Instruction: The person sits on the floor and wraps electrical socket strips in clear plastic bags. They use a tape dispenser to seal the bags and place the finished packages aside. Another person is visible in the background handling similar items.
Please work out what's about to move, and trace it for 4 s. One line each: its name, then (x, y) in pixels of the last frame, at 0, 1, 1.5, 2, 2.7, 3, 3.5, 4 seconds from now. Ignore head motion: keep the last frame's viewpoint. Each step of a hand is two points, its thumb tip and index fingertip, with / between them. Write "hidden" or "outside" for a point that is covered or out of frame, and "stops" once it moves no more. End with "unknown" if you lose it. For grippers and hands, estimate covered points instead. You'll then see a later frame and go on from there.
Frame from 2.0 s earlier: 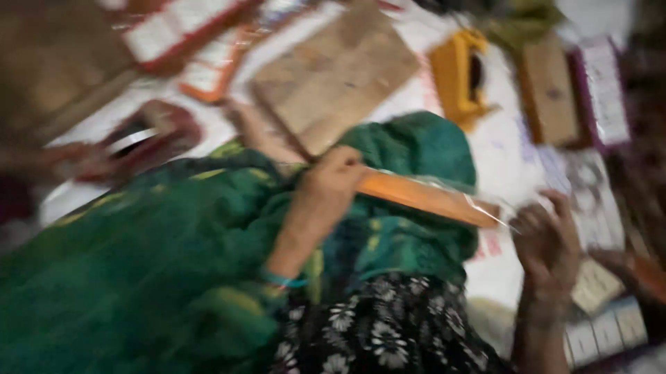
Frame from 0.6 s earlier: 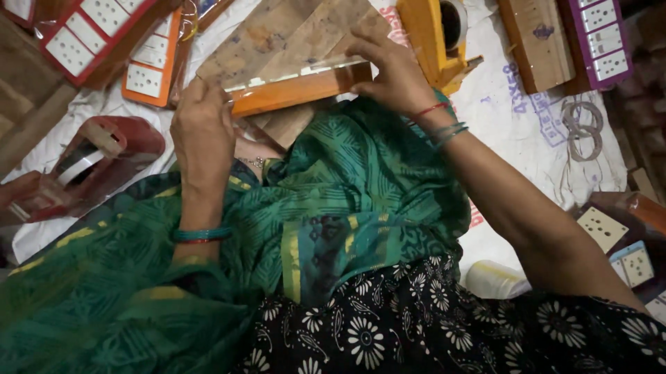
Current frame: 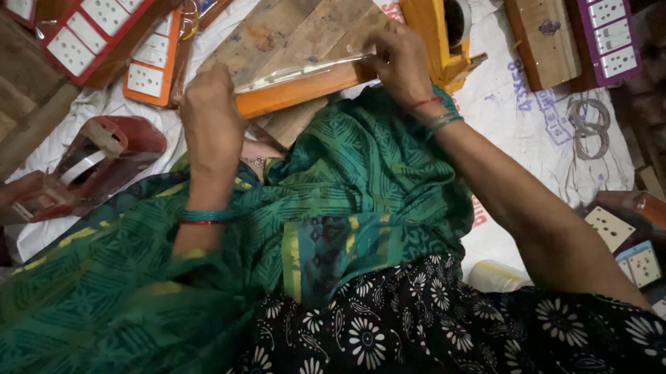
orange socket strip in clear plastic bag: (295, 86) (315, 58) (314, 51) (302, 58) (300, 59) (294, 62) (305, 72) (313, 76)
left hand: (221, 89)/(225, 86) (254, 99)/(255, 88) (268, 96)/(275, 85) (274, 96)/(264, 78) (252, 103)/(245, 87) (247, 116)/(256, 102) (261, 112)/(255, 103) (273, 84)/(267, 84)

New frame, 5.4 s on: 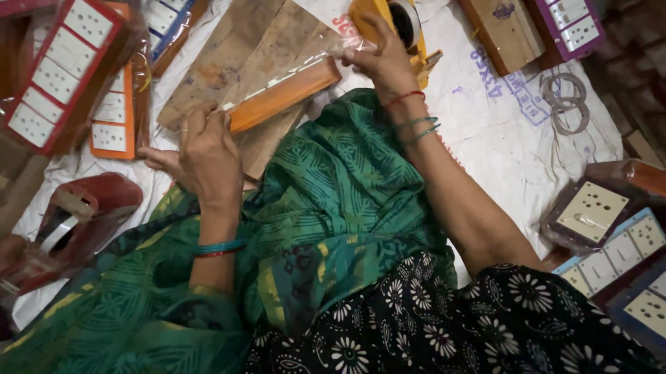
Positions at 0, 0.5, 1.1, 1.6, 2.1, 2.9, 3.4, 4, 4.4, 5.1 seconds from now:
orange socket strip in clear plastic bag: (273, 99) (267, 87) (264, 99) (253, 113) (257, 116) (259, 110) (252, 102) (249, 100) (251, 104) (257, 118)
left hand: (220, 124)/(221, 117) (214, 128)/(200, 109) (220, 116)/(220, 117) (220, 121)/(219, 121) (221, 121)/(193, 115) (232, 127)/(229, 118) (227, 124)/(219, 112) (233, 131)/(236, 115) (240, 138)/(238, 118) (247, 156)/(240, 141)

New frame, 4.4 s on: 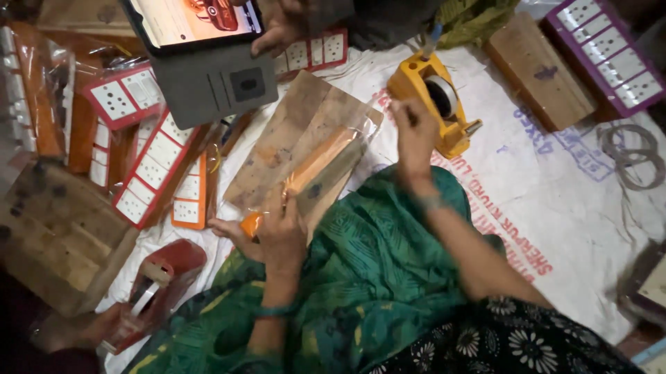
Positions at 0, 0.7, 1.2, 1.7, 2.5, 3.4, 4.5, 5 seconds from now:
orange socket strip in clear plastic bag: (302, 177) (307, 189) (301, 191) (302, 187) (303, 188) (301, 190) (304, 192) (312, 192)
left hand: (292, 207)/(291, 190) (299, 224)/(293, 211) (297, 212)/(293, 203) (298, 217)/(292, 207) (295, 210)/(292, 203) (296, 208)/(292, 203) (295, 211)/(292, 207) (283, 212)/(279, 206)
right hand: (387, 109)/(388, 114) (314, 234)/(285, 198) (348, 196)/(318, 162) (332, 198)/(326, 174) (363, 179)/(342, 150) (332, 181)/(332, 174) (328, 185)/(324, 177) (346, 160)/(338, 147)

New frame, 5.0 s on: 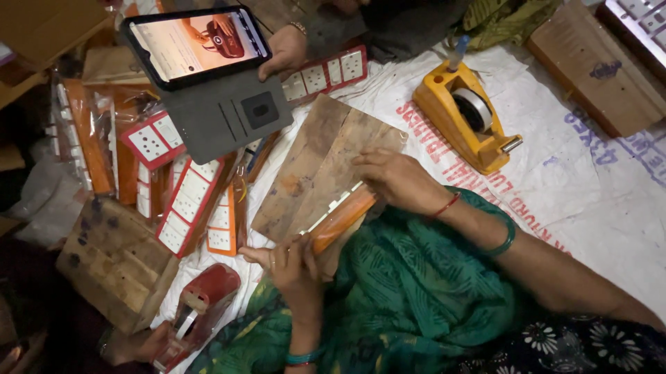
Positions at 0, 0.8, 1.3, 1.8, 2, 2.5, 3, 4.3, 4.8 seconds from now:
orange socket strip in clear plastic bag: (335, 222) (331, 206) (331, 192) (332, 185) (326, 184) (330, 187) (334, 183) (330, 191) (334, 187)
left hand: (308, 243)/(303, 238) (304, 226)/(302, 211) (298, 225)/(301, 202) (307, 223)/(290, 203) (270, 245)/(279, 212) (339, 218)/(340, 206) (337, 206)/(332, 193) (322, 219)/(319, 214) (328, 219)/(329, 190)
right hand: (369, 187)/(360, 175) (370, 173)/(364, 161) (371, 155)/(371, 150) (370, 146)/(370, 141) (380, 133)/(380, 127) (493, 80)/(500, 76) (506, 100)/(520, 97) (409, 178)/(410, 179) (352, 200)/(364, 199)

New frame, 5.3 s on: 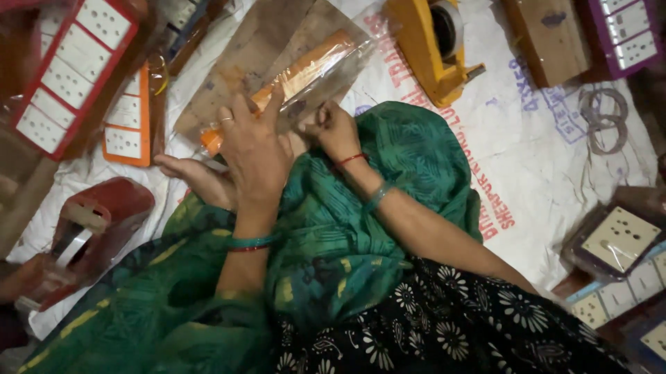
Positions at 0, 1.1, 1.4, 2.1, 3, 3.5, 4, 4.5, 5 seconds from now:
orange socket strip in clear plastic bag: (281, 88) (290, 84) (276, 88) (289, 74) (286, 70) (274, 90) (289, 94) (294, 70) (295, 70)
left hand: (277, 135)/(277, 85) (254, 118)/(256, 109) (241, 148)/(240, 128) (245, 106)/(242, 95) (256, 105)/(258, 98) (239, 149)/(234, 120) (254, 159)/(253, 145) (268, 120)/(258, 119) (265, 110)/(262, 106)
right hand: (301, 123)/(322, 122) (300, 103)/(282, 73) (297, 108)/(273, 72) (301, 99)/(282, 67) (305, 89)/(284, 59) (290, 112)/(267, 73) (324, 96)/(312, 39) (338, 66)/(322, 20) (339, 61)/(320, 14)

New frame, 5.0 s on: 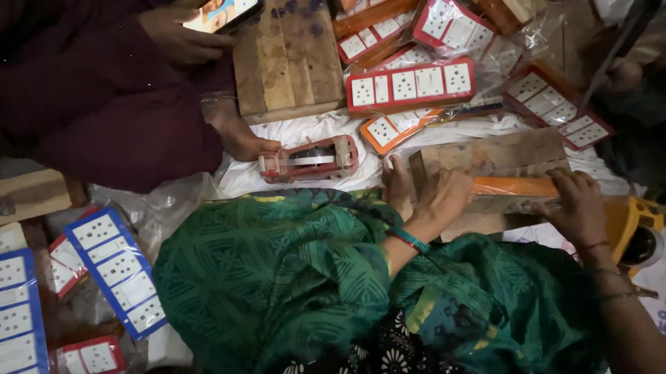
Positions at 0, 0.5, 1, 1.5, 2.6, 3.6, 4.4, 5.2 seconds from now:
orange socket strip in clear plastic bag: (505, 187) (519, 189) (517, 191) (517, 191) (503, 202) (504, 200) (459, 203) (467, 194)
left hand: (470, 192)/(467, 188) (469, 191)/(471, 191) (469, 193)/(471, 191) (463, 196)/(465, 190) (453, 219)/(449, 195) (451, 218)/(472, 198) (469, 214)/(486, 196) (473, 217)/(499, 180)
right hand: (531, 205)/(548, 171) (570, 205)/(600, 175) (638, 267)/(644, 264) (628, 276)/(633, 274) (565, 251)/(563, 254) (448, 226)/(454, 233) (435, 236)/(438, 234) (637, 285)/(634, 284)

